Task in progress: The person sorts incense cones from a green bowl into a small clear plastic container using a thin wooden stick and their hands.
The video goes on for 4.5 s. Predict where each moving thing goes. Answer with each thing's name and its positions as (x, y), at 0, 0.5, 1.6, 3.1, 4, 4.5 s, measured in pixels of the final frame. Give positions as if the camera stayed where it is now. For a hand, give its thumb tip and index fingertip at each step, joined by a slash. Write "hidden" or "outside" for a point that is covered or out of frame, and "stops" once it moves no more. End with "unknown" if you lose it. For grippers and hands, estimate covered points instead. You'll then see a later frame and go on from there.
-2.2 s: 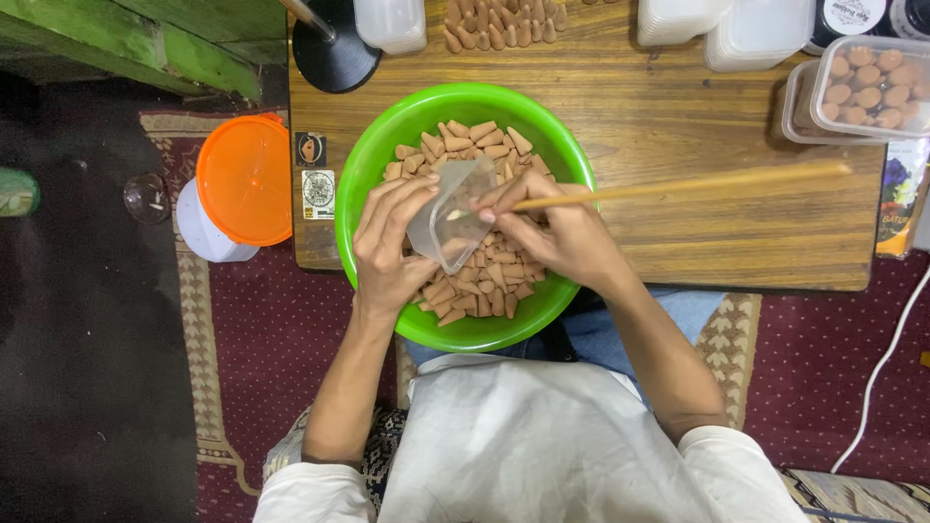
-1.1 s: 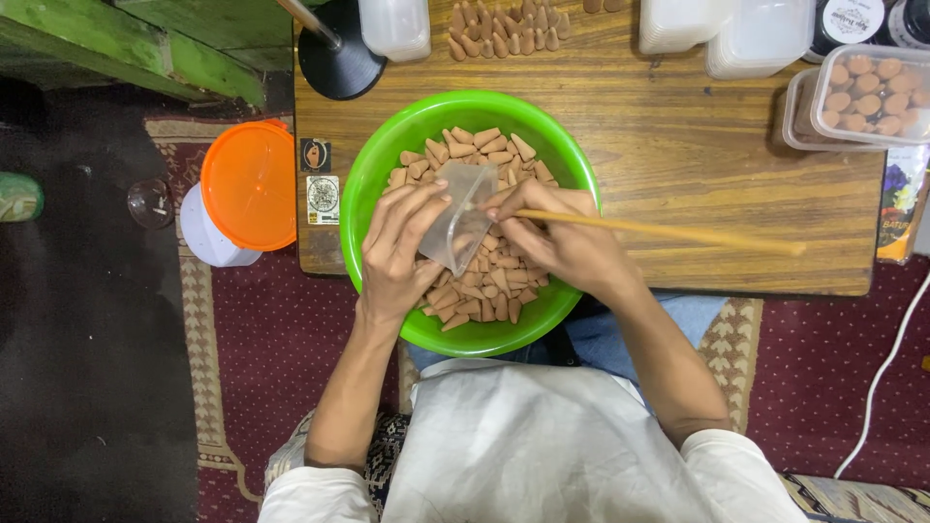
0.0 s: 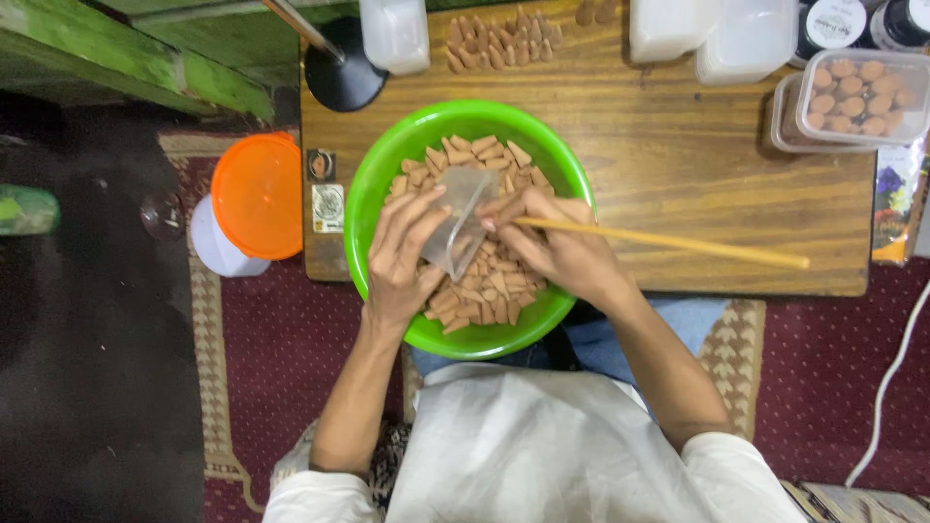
small clear plastic container: (459, 221) (434, 215) (410, 247) (409, 192) (416, 187) (418, 185)
long wooden-handled paintbrush: (634, 237) (709, 205) (652, 150) (557, 183) (579, 171) (571, 120)
left hand: (468, 234)/(451, 203) (449, 236)/(400, 197) (374, 273)/(406, 189) (417, 219)/(392, 163) (413, 201)/(399, 163) (421, 203)/(392, 162)
right hand: (493, 228)/(499, 226) (567, 211)/(594, 205) (608, 156)/(618, 152) (470, 194)/(487, 187) (477, 179)/(485, 179) (484, 167)/(488, 174)

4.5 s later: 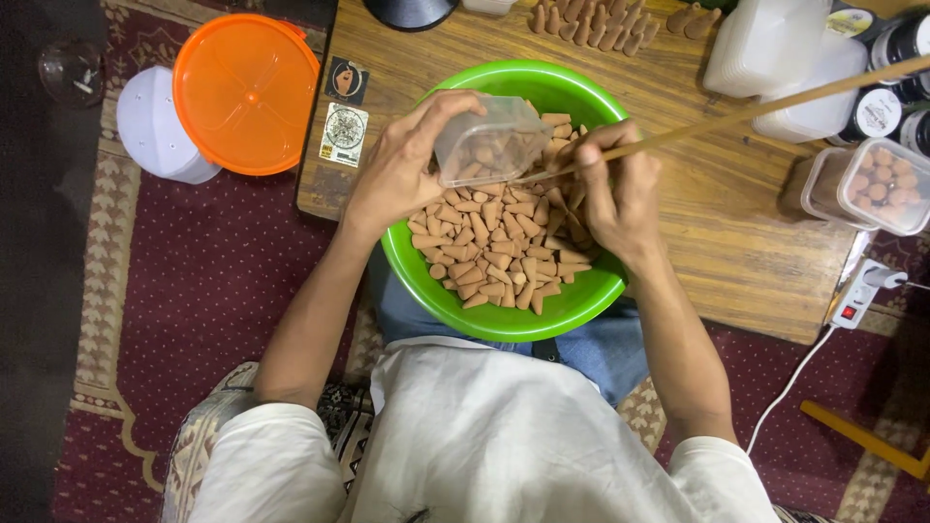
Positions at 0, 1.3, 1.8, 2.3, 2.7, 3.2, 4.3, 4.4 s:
small clear plastic container: (491, 141) (503, 155) (504, 155) (497, 143) stops
long wooden-handled paintbrush: (705, 126) (719, 204) (725, 217) (722, 163) (718, 154) (717, 209) (742, 134) (737, 178)
left hand: (478, 161)/(480, 106) (483, 190)/(482, 109) (480, 187)/(482, 110) (467, 158)/(482, 109) stops
right hand: (587, 145)/(580, 153) (544, 172)/(549, 180) (563, 167)/(559, 173) (573, 163)/(563, 175) (589, 150)/(582, 162) (572, 162)/(563, 170) (609, 164)/(581, 176) (635, 182)/(605, 181)

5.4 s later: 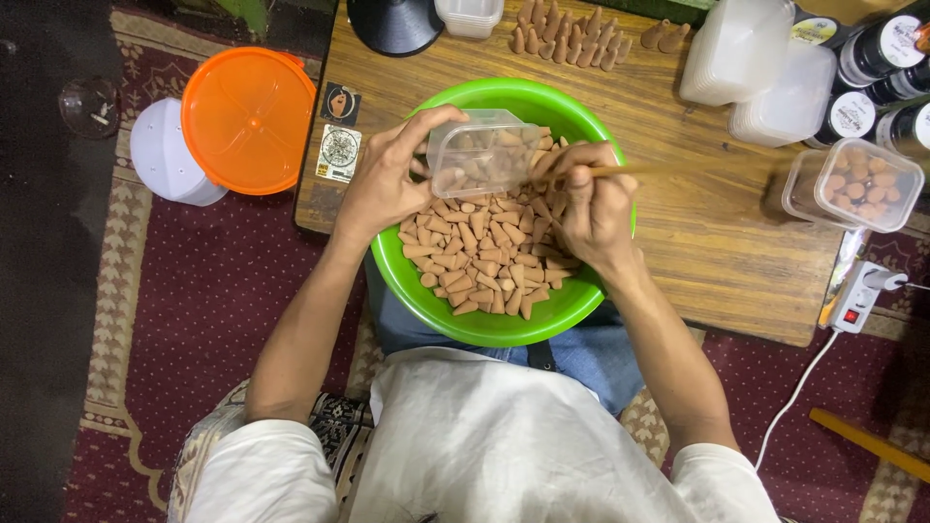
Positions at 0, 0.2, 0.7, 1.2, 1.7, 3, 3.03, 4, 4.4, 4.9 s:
small clear plastic container: (482, 154) (482, 153) (492, 190) (537, 269) (536, 253) (520, 247) (520, 247) (526, 228) (525, 219) (517, 196)
long wooden-handled paintbrush: (584, 173) (725, 138) (768, 170) (765, 158) (748, 153) (732, 148) (732, 148) (729, 155) (726, 186) (580, 222)
left hand: (456, 177)/(459, 119) (459, 178)/(455, 115) (473, 226)/(455, 153) (526, 277)/(502, 240) (520, 258)/(496, 231) (508, 271)/(475, 199) (505, 277)/(474, 200) (521, 257)/(492, 196) (519, 242)/(490, 193) (511, 226)/(481, 171)
right hand: (576, 166)/(553, 173) (636, 172)/(596, 177) (706, 175)/(655, 161) (701, 170)/(651, 161) (693, 164)/(643, 157) (683, 159)/(634, 154) (683, 159)/(634, 154) (687, 159)/(640, 154) (708, 180)/(664, 167) (539, 213)/(566, 215)

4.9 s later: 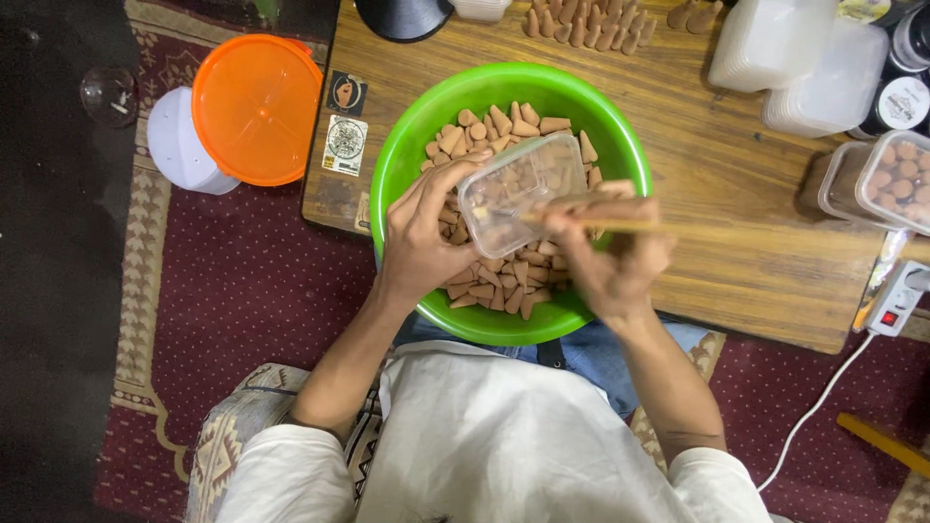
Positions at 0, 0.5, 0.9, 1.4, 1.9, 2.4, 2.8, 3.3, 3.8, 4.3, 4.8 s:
small clear plastic container: (522, 193) (518, 183) (510, 199) (485, 213) (468, 185) (486, 207) (473, 212) (478, 204) (469, 197) (496, 199) (401, 183)
long wooden-handled paintbrush: (589, 222) (744, 266) (725, 194) (698, 137) (714, 193) (693, 188) (680, 216) (702, 229) (749, 233) (737, 229) (615, 141)
left hand: (515, 224)/(483, 166) (506, 221)/(476, 157) (509, 230)/(478, 175) (467, 260)/(459, 170) (445, 234)/(428, 144) (470, 245)/(454, 169) (458, 249)/(442, 183) (467, 242)/(451, 180) (449, 233)/(446, 175) (485, 236)/(471, 172) (420, 237)/(329, 142)
right hand: (544, 211)/(574, 214) (547, 182)/(571, 194) (551, 185)/(556, 181) (556, 196)/(566, 193) (538, 195)/(543, 194) (555, 193)/(548, 190) (553, 211)/(545, 211) (566, 200)/(563, 203) (601, 203)/(596, 209) (591, 197)/(583, 207) (601, 192)/(635, 135)

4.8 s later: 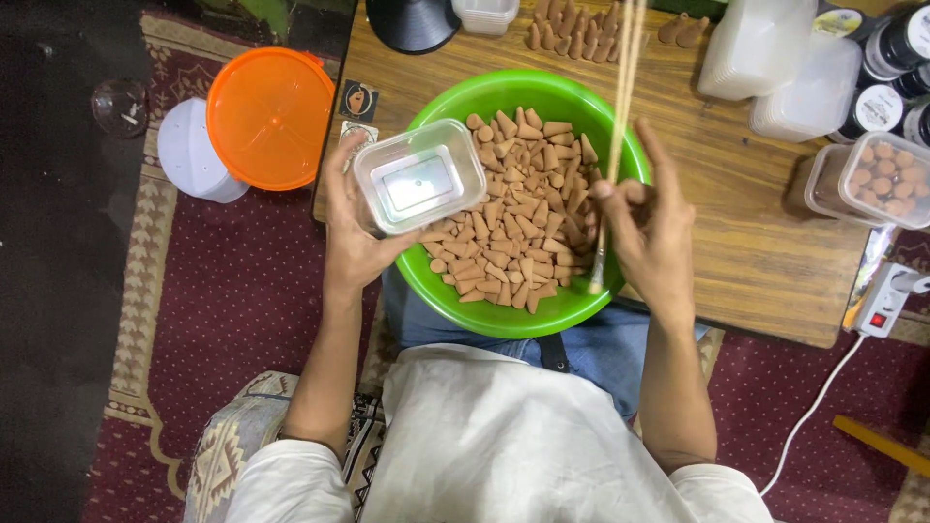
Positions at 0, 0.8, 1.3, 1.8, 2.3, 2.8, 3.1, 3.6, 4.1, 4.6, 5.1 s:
small clear plastic container: (418, 176) (446, 183) (516, 171) (612, 189) (609, 213) (588, 231) (570, 213) (476, 189) (467, 201) (475, 221) (470, 218)
long wooden-handled paintbrush: (618, 138) (553, 159) (553, 159) (553, 159) (553, 159) (553, 159) (553, 159) (553, 159) (730, 129) (669, 297) (658, 388)
left hand: (435, 229)/(353, 136) (437, 213)/(405, 134) (485, 194)/(475, 109) (582, 206)/(580, 159) (552, 183)/(552, 217) (527, 192)/(509, 260) (523, 235)/(514, 183) (465, 215)/(420, 152) (445, 183)/(461, 148) (464, 196)/(487, 181) (457, 188)/(482, 179)
right hand: (606, 185)/(637, 132) (513, 235)/(538, 132) (538, 214)/(566, 131) (644, 210)/(634, 154) (674, 217)/(614, 193) (656, 215)/(612, 270) (636, 217)/(599, 254) (535, 246)/(560, 250) (614, 193)/(615, 181) (529, 203)/(553, 203) (527, 276)/(544, 283)

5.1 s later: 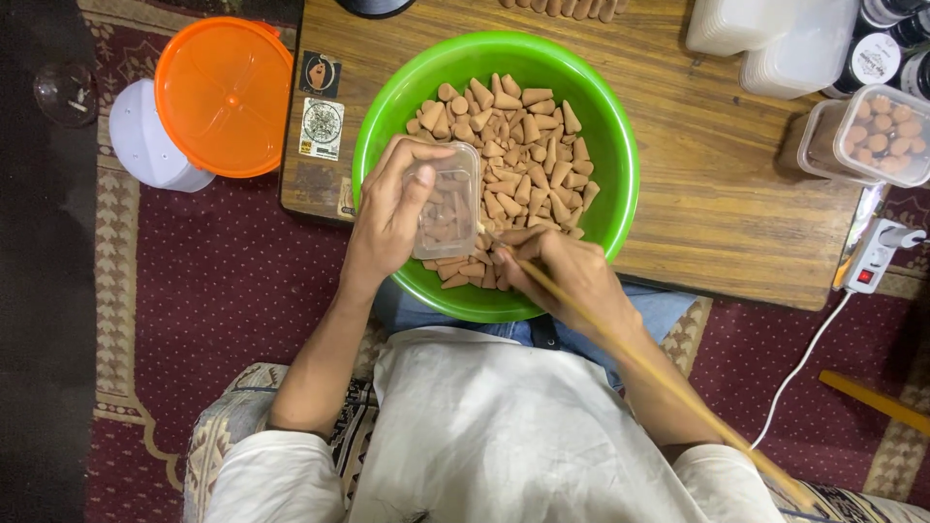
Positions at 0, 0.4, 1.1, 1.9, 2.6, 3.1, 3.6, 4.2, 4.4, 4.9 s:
small clear plastic container: (442, 200) (443, 203) (430, 189) (431, 159) (446, 143) (440, 157) (451, 157) (458, 160) stops
long wooden-handled paintbrush: (647, 366) (671, 290) (644, 380) (668, 307) (705, 299) (697, 294) (698, 277) (686, 261) (699, 263) (716, 227)
left hand: (424, 169)/(453, 156) (418, 170)/(449, 156) (387, 157)/(420, 134) (376, 163)/(377, 123) (439, 181)/(415, 142) (389, 196)/(401, 162) (424, 199)/(413, 181) (434, 208)/(418, 192) (429, 208)/(414, 192) (422, 205)/(412, 186)
right hand: (507, 258)/(526, 265) (503, 187)/(525, 187) (490, 270)/(510, 280) (531, 198)/(557, 203) (540, 204)/(560, 215) (527, 224)/(550, 230) (535, 233)/(562, 233) (516, 234)/(543, 232) (536, 190)/(558, 190) (574, 170)/(596, 173)

